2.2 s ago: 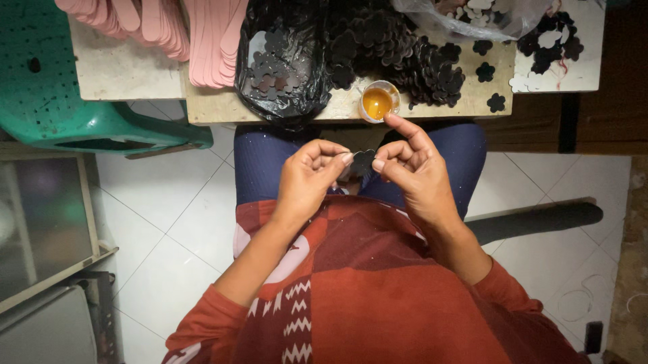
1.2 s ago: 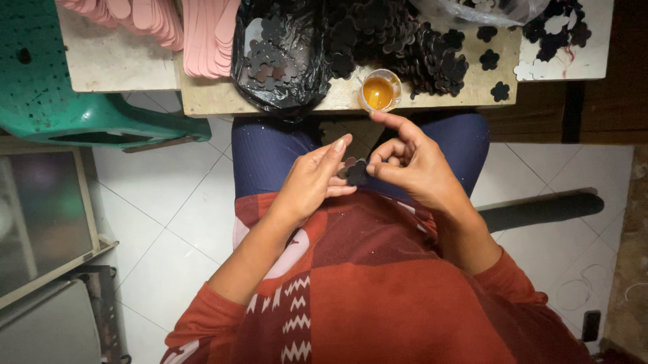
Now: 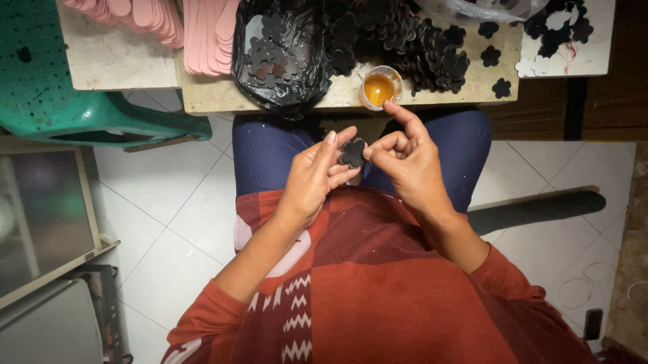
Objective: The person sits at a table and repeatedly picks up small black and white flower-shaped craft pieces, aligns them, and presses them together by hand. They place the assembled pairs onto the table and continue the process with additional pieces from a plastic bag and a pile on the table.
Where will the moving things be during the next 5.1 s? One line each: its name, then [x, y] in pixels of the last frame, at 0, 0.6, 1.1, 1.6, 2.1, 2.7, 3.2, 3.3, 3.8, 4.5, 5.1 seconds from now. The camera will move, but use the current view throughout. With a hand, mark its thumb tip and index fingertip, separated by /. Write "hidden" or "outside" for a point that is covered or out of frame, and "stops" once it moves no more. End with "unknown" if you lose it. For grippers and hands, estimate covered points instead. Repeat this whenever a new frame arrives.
black flower cutout: [353, 154] [355, 153] [358, 148] [356, 153] [355, 154] [355, 155] [357, 156] [358, 157] [362, 151] [361, 155] [464, 89]
dark brown flower cutout: [350, 152] [355, 151] [357, 146] [355, 151] [354, 152] [355, 153] [357, 155] [357, 155] [362, 149] [361, 153] [464, 88]
left hand: [330, 135]/[353, 131] [348, 148]/[353, 129] [354, 150]/[355, 124] [350, 152]/[341, 126] [350, 152]/[342, 126] [348, 151]/[340, 125] [349, 152]/[343, 130] [347, 152]/[342, 130] [356, 158]/[348, 132] [355, 157]/[347, 131] [333, 148]/[331, 139]
right hand: [371, 151]/[386, 107] [368, 151]/[385, 107] [368, 153]/[382, 110] [367, 155]/[382, 110] [366, 158]/[382, 111] [365, 158]/[381, 110] [372, 149]/[380, 114] [394, 134]/[388, 111] [372, 152]/[386, 114] [371, 157]/[383, 117] [460, 92]/[489, 63]

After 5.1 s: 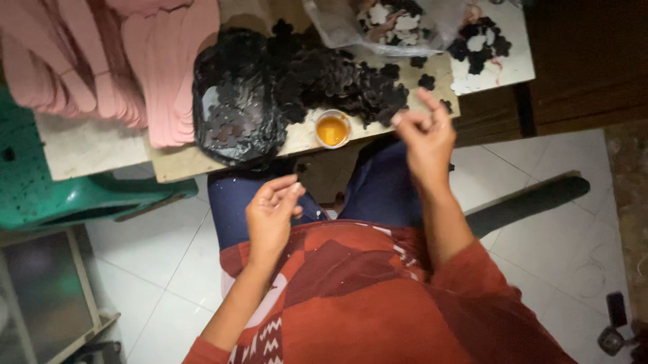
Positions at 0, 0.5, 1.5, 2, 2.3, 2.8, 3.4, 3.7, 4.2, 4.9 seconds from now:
black flower cutout with white back: hidden hidden [491, 61] [387, 150] [349, 181] [318, 174] [299, 185] [294, 183] [291, 188] [308, 181]
left hand: [295, 188]/[292, 179] [303, 193]/[308, 193] [314, 189]/[317, 185] [349, 183]/[347, 169] [323, 172]/[329, 160] [311, 178]/[317, 169] [299, 186]/[292, 165] [292, 183]/[290, 166] [296, 183]/[290, 166] [296, 183]/[300, 161]
right hand: [395, 119]/[415, 91] [371, 90]/[400, 55] [477, 73]/[515, 37] [403, 147]/[414, 111] [361, 174]/[367, 136] [351, 154]/[357, 120] [313, 152]/[322, 128] [314, 149]/[325, 129] [326, 161]/[339, 140] [343, 195]/[331, 183]

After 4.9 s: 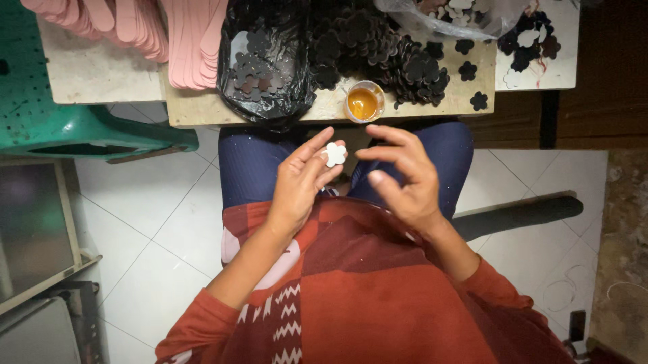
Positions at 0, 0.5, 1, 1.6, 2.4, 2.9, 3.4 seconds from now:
black flower cutout with white back: [334, 155] [342, 158] [342, 160] [342, 166] [349, 153] [356, 151] [350, 152]
left hand: [323, 154]/[330, 132] [330, 157]/[335, 130] [328, 157]/[327, 132] [330, 160]/[331, 135] [249, 69]/[252, 57] [254, 28]/[249, 19] [261, 67]/[257, 57]
right hand: [377, 174]/[368, 159] [359, 172]/[347, 157] [357, 173]/[346, 159] [359, 166]/[363, 137] [360, 156]/[375, 120] [367, 155]/[380, 120] [362, 155]/[375, 121]

